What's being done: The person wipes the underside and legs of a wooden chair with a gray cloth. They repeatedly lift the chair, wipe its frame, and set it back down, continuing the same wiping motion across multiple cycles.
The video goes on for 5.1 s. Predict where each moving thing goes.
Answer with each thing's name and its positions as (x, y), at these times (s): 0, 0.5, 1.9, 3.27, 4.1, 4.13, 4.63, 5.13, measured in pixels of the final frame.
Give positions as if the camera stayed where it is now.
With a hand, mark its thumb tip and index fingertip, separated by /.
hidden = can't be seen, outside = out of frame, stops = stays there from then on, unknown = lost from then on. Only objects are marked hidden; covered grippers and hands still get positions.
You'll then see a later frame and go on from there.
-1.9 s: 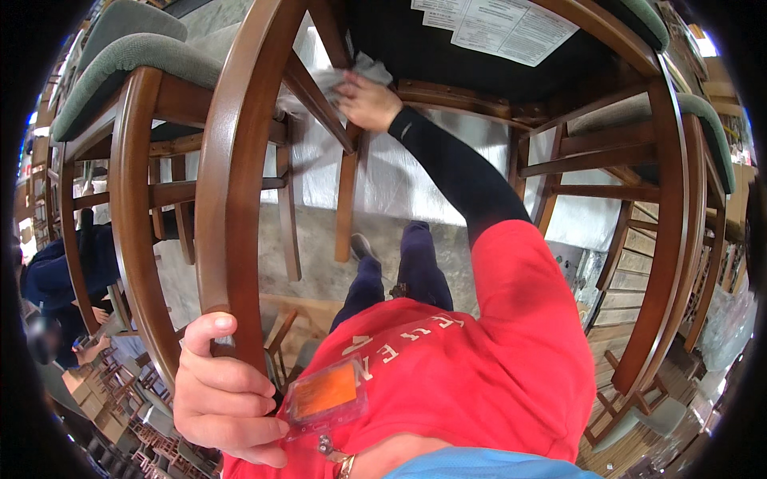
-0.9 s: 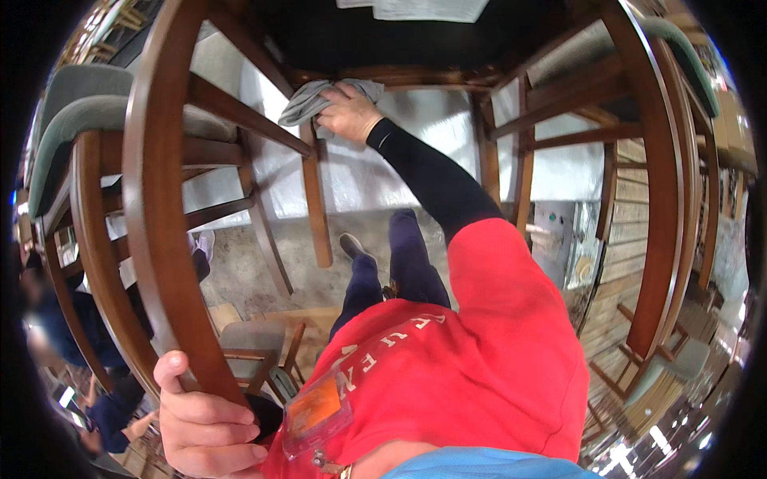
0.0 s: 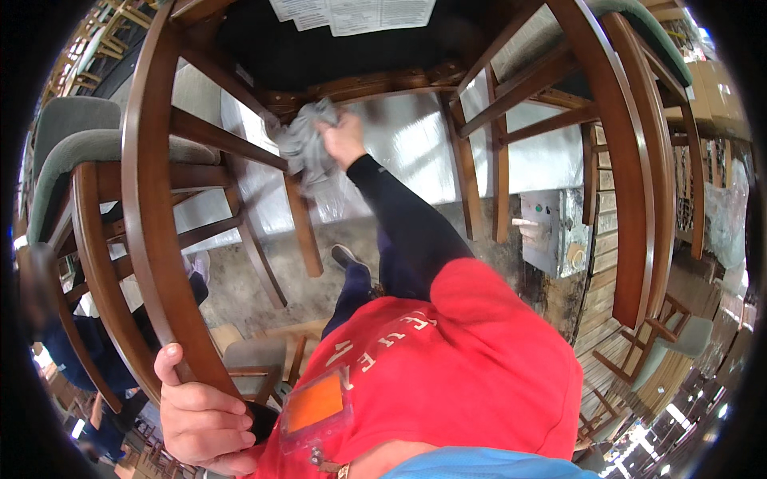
gray cloth: (307, 139) (437, 63) (341, 94) (323, 104) (392, 98) (359, 106) (285, 113) (281, 98)
wooden chair with green cushioned seat: (357, 65) (334, 62) (352, 69) (350, 69) (334, 78) (337, 75) (329, 72) (341, 61)
left hand: (257, 470)/(236, 436) (273, 472)/(250, 437) (260, 468)/(238, 431) (259, 469)/(238, 436) (266, 469)/(246, 432) (268, 471)/(247, 434) (270, 469)/(250, 435) (276, 474)/(256, 440)
right hand: (327, 117)/(335, 103) (425, 82)/(431, 59) (319, 117)/(324, 100) (327, 127)/(323, 108) (370, 110)/(379, 89) (347, 117)/(354, 94) (286, 120)/(283, 92) (269, 97)/(279, 90)

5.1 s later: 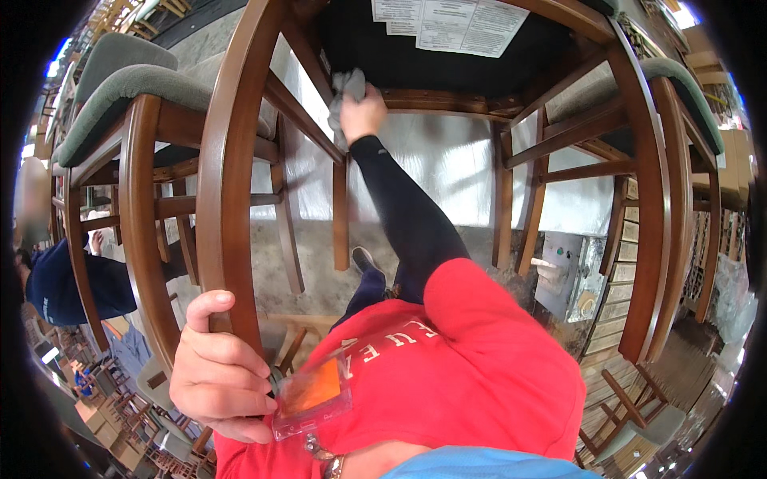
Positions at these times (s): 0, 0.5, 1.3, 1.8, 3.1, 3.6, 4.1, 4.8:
gray cloth: (346, 96) (320, 61) (337, 32) (308, 37) (449, 34) (393, 23) (544, 52) (521, 38)
wooden chair with green cushioned seat: (431, 78) (420, 78) (409, 74) (393, 91) (461, 80) (456, 75) (471, 76) (484, 84)
left hand: (282, 446)/(269, 408) (284, 435)/(269, 396) (285, 422)/(269, 392) (284, 419)/(270, 389) (262, 404)/(253, 380) (255, 385)/(247, 379) (258, 387)/(249, 373) (261, 399)/(241, 377)
right hand: (335, 92)/(345, 88) (309, 64)/(315, 70) (301, 42)/(315, 18) (304, 52)/(306, 27) (510, 13)/outside (470, 0)/outside (532, 37)/(536, 41) (517, 36)/(530, 35)

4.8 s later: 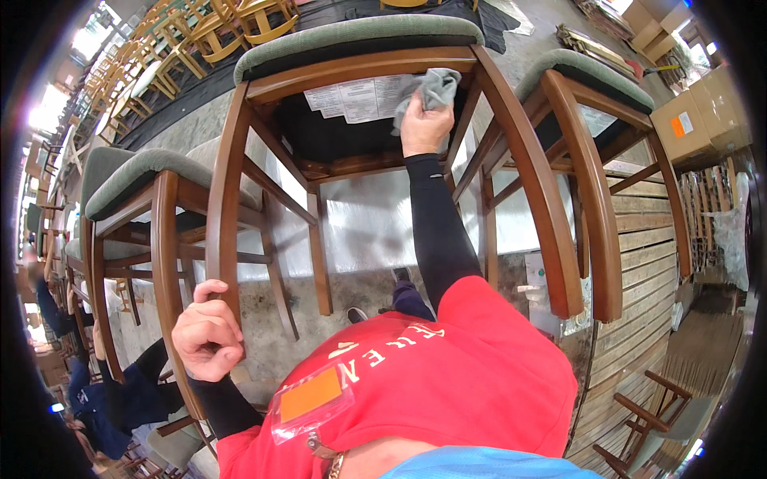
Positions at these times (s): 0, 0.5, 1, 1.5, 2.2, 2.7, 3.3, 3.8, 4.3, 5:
gray cloth: (431, 92) (412, 107) (445, 98) (371, 162) (337, 171) (335, 168) (311, 168) (283, 143) (314, 143) (305, 125)
wooden chair with green cushioned seat: (369, 141) (365, 142) (367, 143) (343, 146) (350, 150) (335, 150) (327, 147) (320, 150) (294, 163) (335, 154)
left hand: (238, 350)/(229, 348) (219, 344)/(218, 345) (222, 350)/(219, 349) (225, 371)/(221, 359) (224, 388)/(221, 366) (232, 389)/(227, 365) (235, 390)/(228, 366) (234, 389)/(228, 369) (235, 365)/(227, 352) (225, 355)/(224, 349)
right hand: (427, 92)/(439, 87) (431, 103)/(443, 91) (430, 98)/(448, 85) (361, 170)/(369, 153) (329, 191)/(330, 177) (328, 175)/(337, 165) (307, 168)/(313, 159) (278, 153)/(277, 144) (298, 147)/(305, 136) (321, 90)/(318, 87)

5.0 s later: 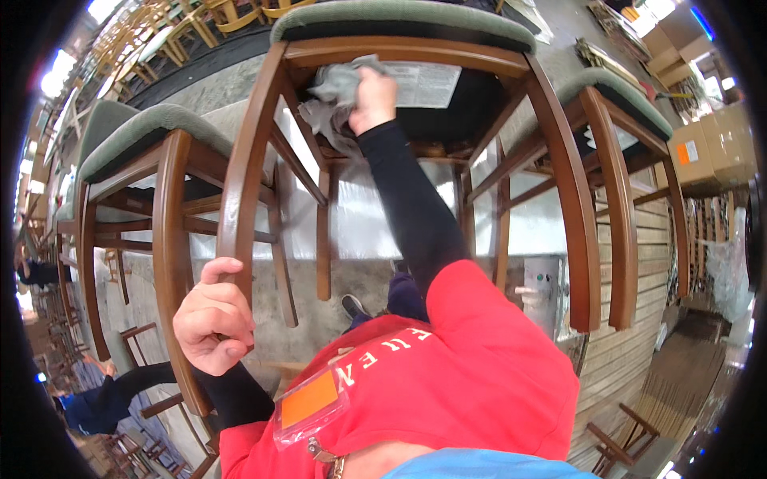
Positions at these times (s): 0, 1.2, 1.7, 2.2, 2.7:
gray cloth: (339, 98) (331, 92) (329, 161) (391, 178) (435, 158)
wooden chair with green cushioned seat: (398, 129) (394, 124) (386, 124) (399, 120) (420, 125)
left hand: (248, 347)/(243, 337) (246, 383)/(238, 359) (244, 406)/(239, 379) (231, 399)/(231, 372) (225, 364)/(226, 346)
right hand: (362, 64)/(359, 61) (328, 84)/(331, 84) (325, 196)/(320, 183) (402, 191)/(404, 179) (414, 186)/(426, 169)

